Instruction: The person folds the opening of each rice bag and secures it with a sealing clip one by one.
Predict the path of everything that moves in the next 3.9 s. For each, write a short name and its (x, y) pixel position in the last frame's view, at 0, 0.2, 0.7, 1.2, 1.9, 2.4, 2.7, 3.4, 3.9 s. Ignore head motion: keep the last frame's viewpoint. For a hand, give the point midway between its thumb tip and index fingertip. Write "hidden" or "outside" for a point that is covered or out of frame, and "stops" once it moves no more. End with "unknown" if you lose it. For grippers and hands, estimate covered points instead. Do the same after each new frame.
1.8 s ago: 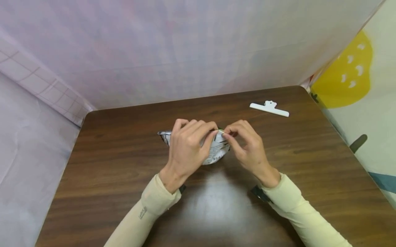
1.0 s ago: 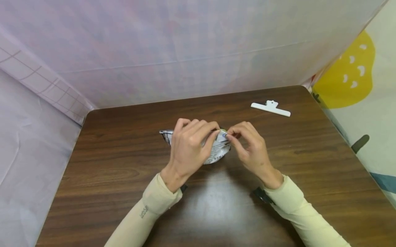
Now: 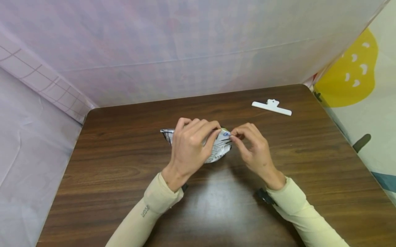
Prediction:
right hand: (236, 136) (236, 136) (237, 137) (237, 137) (238, 138) (239, 138) (238, 138) (239, 138) (245, 133)

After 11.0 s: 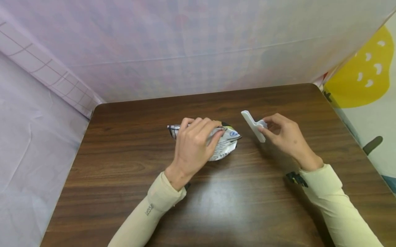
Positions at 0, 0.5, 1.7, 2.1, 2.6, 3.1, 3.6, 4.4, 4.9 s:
white sealing clip: (256, 126) (257, 129) (256, 140) (255, 143) (253, 144) (251, 143) (250, 140) stops
right hand: (264, 126) (266, 130) (266, 143) (266, 147) (266, 149) (263, 148) (259, 142) stops

